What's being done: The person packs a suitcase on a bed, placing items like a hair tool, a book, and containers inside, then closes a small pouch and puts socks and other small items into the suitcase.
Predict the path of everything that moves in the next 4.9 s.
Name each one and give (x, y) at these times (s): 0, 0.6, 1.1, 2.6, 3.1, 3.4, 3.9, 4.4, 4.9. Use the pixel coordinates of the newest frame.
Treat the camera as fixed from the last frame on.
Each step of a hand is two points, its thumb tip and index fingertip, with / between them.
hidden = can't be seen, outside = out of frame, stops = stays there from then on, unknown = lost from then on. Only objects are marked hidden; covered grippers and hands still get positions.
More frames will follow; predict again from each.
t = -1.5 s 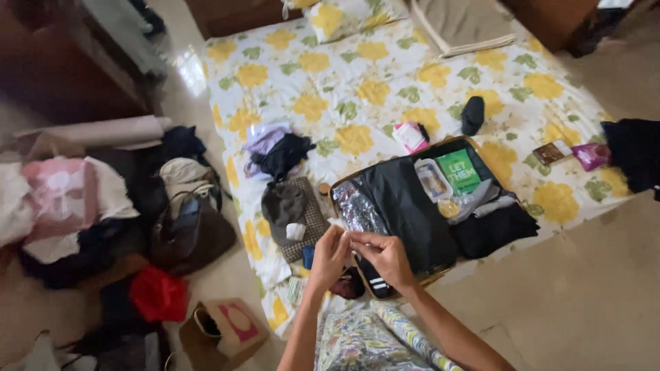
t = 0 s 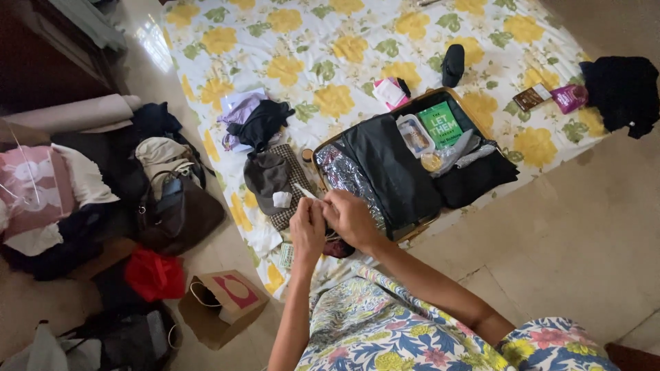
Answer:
white packet with yellow feet print: (308, 195) (322, 208) (318, 209) (304, 225) (303, 227) (305, 227) (313, 209) (304, 210) (298, 228)
left hand: (315, 203)/(318, 215) (323, 210)/(319, 220) (343, 211)/(308, 187) (314, 205)/(300, 217) (310, 203)/(296, 222) (313, 205)/(298, 223) (322, 215)/(296, 200) (311, 209)/(292, 187) (285, 201)/(286, 207)
right hand: (323, 204)/(324, 205) (333, 203)/(344, 205) (325, 213)/(339, 215) (314, 228)/(307, 230) (310, 231)/(305, 229) (312, 227)/(308, 230) (322, 220)/(315, 211) (305, 193)/(309, 195) (305, 197)/(306, 192)

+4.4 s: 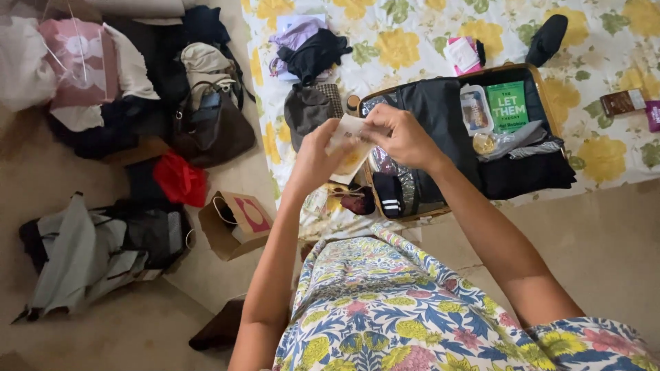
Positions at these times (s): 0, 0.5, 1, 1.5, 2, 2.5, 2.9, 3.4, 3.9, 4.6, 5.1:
white packet with yellow feet print: (351, 150) (338, 168) (335, 152) (335, 146) (368, 186) (360, 186) (351, 186) (346, 189) (332, 206) (353, 184) (349, 190)
small blue zip pouch: hidden hidden (343, 175) (343, 175) (343, 175) (343, 175) (337, 170) (308, 157) (299, 156) (299, 165) (304, 174)
left hand: (357, 152)/(344, 123) (334, 136)/(333, 142) (331, 133)/(327, 139) (309, 162)/(289, 146) (292, 232)/(287, 231) (296, 256)/(290, 257) (297, 225)/(293, 227) (307, 148)/(300, 149) (289, 144)/(291, 156) (293, 153)/(285, 155) (303, 161)/(299, 166)
right hand: (358, 133)/(361, 136) (354, 138)/(356, 133) (341, 144)/(343, 140) (347, 140)/(350, 138) (366, 159)/(366, 164) (356, 172)/(364, 168) (347, 169)/(354, 163) (342, 172)/(344, 156) (323, 181)/(325, 180) (340, 165)/(346, 162) (333, 172)/(341, 169)

